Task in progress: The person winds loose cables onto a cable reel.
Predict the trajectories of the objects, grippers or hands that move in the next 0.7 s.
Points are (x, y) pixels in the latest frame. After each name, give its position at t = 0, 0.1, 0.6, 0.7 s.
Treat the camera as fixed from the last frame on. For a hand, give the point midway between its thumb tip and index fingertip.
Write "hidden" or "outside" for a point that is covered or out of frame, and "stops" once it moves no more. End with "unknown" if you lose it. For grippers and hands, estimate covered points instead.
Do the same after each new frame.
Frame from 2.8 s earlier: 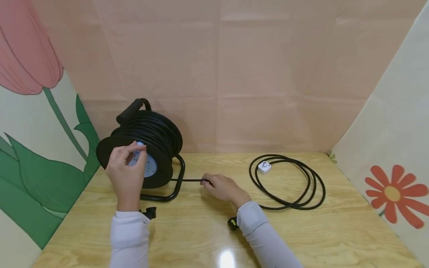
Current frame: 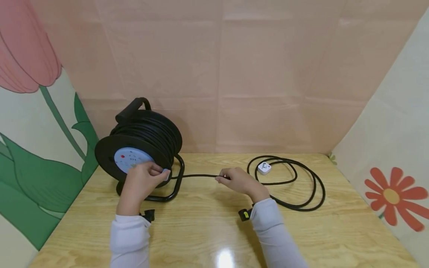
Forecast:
black power cable with white plug: (255, 177) (255, 178) (254, 169) (257, 165)
right hand: (227, 181) (231, 180) (259, 173) (264, 171)

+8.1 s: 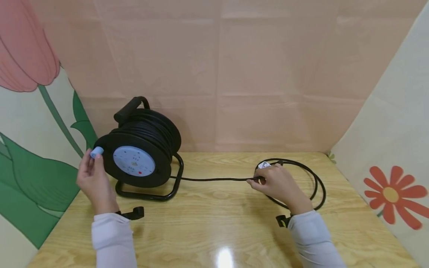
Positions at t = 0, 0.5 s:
left hand: (106, 151) (111, 144)
right hand: (263, 183) (254, 186)

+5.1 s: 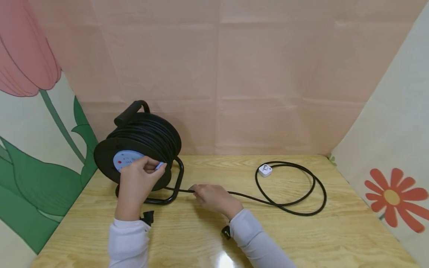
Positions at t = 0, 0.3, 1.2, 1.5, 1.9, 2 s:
black power cable with white plug: (263, 200) (263, 199) (255, 178) (259, 175) (265, 173) (265, 173)
right hand: (204, 194) (215, 190) (250, 183) (277, 181) (302, 176) (303, 176)

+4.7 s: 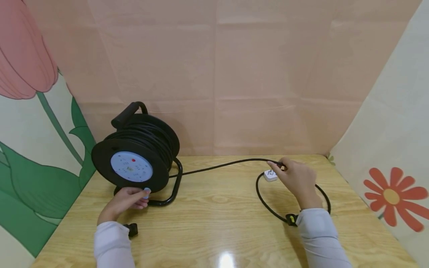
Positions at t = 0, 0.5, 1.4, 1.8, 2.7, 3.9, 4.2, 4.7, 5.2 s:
black power cable with white plug: (265, 160) (264, 163) (263, 162) (261, 163) (260, 162) (258, 164) stops
left hand: (160, 194) (154, 194) (145, 193) (141, 191) (134, 187) (123, 178) (120, 176) (116, 173) (111, 169)
right hand: (285, 166) (281, 169) (277, 166) (275, 168) (277, 171) (269, 166) stops

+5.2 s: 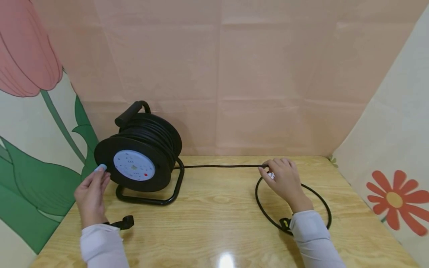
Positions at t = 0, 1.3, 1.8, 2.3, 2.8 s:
black power cable with white plug: (260, 167) (255, 171) (253, 170) (249, 167) (246, 164)
left hand: (114, 167) (108, 158) (108, 154) (111, 151) (113, 148)
right hand: (272, 169) (262, 172) (259, 171) (253, 166) (246, 164)

